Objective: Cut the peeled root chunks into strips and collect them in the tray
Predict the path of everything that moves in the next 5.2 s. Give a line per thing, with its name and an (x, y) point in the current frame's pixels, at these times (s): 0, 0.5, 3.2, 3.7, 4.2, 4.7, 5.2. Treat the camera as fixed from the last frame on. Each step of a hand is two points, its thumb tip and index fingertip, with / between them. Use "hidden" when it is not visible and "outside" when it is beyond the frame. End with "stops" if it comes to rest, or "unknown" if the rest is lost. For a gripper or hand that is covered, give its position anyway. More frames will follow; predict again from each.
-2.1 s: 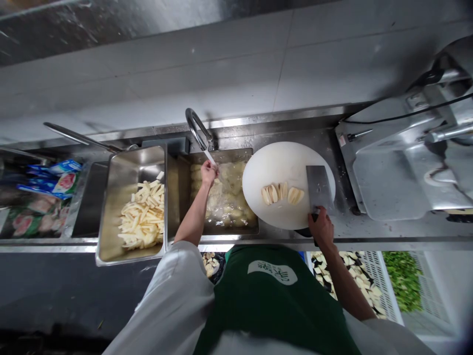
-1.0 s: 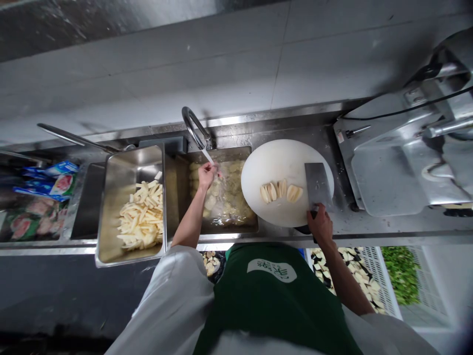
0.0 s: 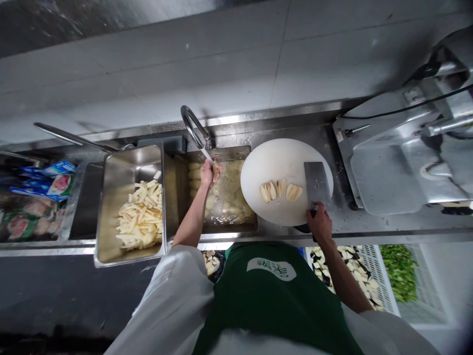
steel cleaver: (316, 185) (317, 186) (299, 185) stops
left hand: (208, 156)/(216, 159) (214, 160)/(215, 160) (213, 160)/(215, 161) (217, 165)/(217, 164) (216, 165)/(217, 166) (213, 165)/(214, 164) (212, 167)/(213, 165)

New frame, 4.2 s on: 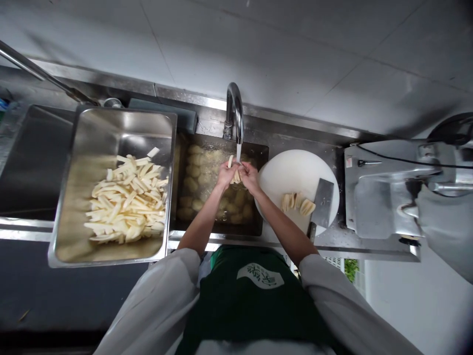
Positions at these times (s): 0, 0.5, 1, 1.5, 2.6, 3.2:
bunch of pale root strips: (236, 174) (236, 172) (235, 174) (235, 173) (232, 164) (231, 166)
left hand: (240, 162)/(239, 163) (238, 162)/(235, 160) (241, 165)/(237, 162) (241, 165)/(240, 161) (234, 150)/(231, 154) (238, 158)/(234, 153)

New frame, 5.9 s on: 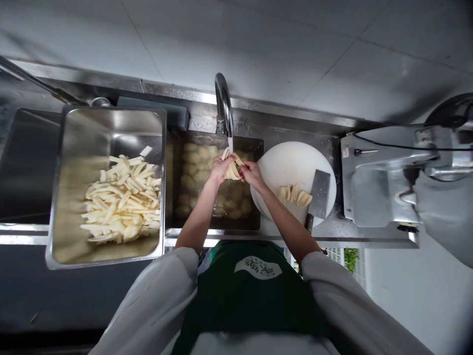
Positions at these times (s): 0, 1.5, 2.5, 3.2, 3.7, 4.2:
bunch of pale root strips: (233, 168) (136, 188) hidden hidden hidden hidden
small bunch of pale root strips: (293, 193) (294, 188) (235, 158) (235, 164) (235, 163) (233, 160)
left hand: (238, 156)/(234, 158) (153, 185)/(145, 181) (237, 150)/(236, 156) (231, 152)/(233, 159) (232, 155)/(234, 158) (231, 151)/(233, 152)
right hand: (235, 162)/(239, 169) (292, 191)/(291, 186) (230, 147)/(229, 150) (228, 152)/(230, 151) (230, 151)/(232, 159) (232, 148)/(232, 149)

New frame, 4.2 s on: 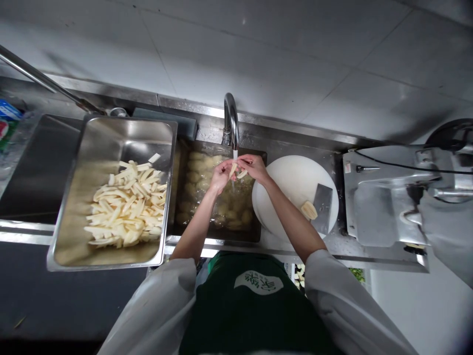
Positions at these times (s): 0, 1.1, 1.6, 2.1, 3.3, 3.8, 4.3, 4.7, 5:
small bunch of pale root strips: (285, 207) (285, 207) (285, 207) (284, 205) (236, 170) (222, 164) hidden hidden hidden
right hand: (237, 160)/(236, 161) (302, 210)/(307, 199) (301, 205)/(303, 200) (301, 209)/(301, 201) (231, 162)/(231, 166) (231, 162)/(234, 166) (239, 186)/(243, 190) (242, 190)/(244, 193) (244, 192)/(246, 196)

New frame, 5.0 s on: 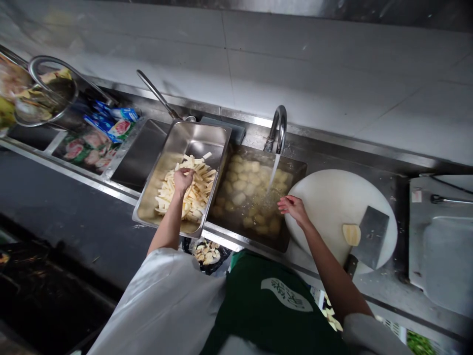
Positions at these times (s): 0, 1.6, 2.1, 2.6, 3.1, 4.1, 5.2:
steel cleaver: (370, 239) (370, 239) (370, 239) (366, 238) (363, 225) (321, 212) hidden
peeled root chunk: (351, 234) (346, 225) (320, 212) (322, 219) (325, 227) (319, 222) (309, 224)
left hand: (192, 169)/(191, 171) (271, 164)/(269, 163) (188, 177)/(183, 170) (321, 225)/(325, 211) (319, 227)/(320, 218) (315, 224)/(316, 226) (299, 221)/(315, 221)
right hand: (279, 196)/(281, 200) (346, 231)/(349, 224) (319, 208)/(318, 215) (344, 267)/(356, 259) (362, 261)/(363, 253) (330, 244)/(328, 241) unknown

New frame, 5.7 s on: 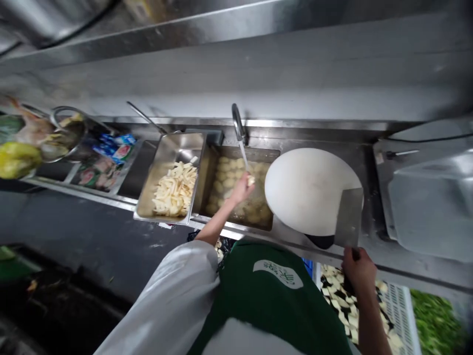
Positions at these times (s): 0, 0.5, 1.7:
steel cleaver: (349, 220) (319, 200) (311, 189)
peeled root chunk: (251, 181) (180, 172) hidden
left hand: (252, 185)/(251, 179) (184, 165)/(183, 164) (149, 212)/(146, 216)
right hand: (345, 247)/(344, 252) (321, 226)/(329, 224) (305, 201)/(307, 197)

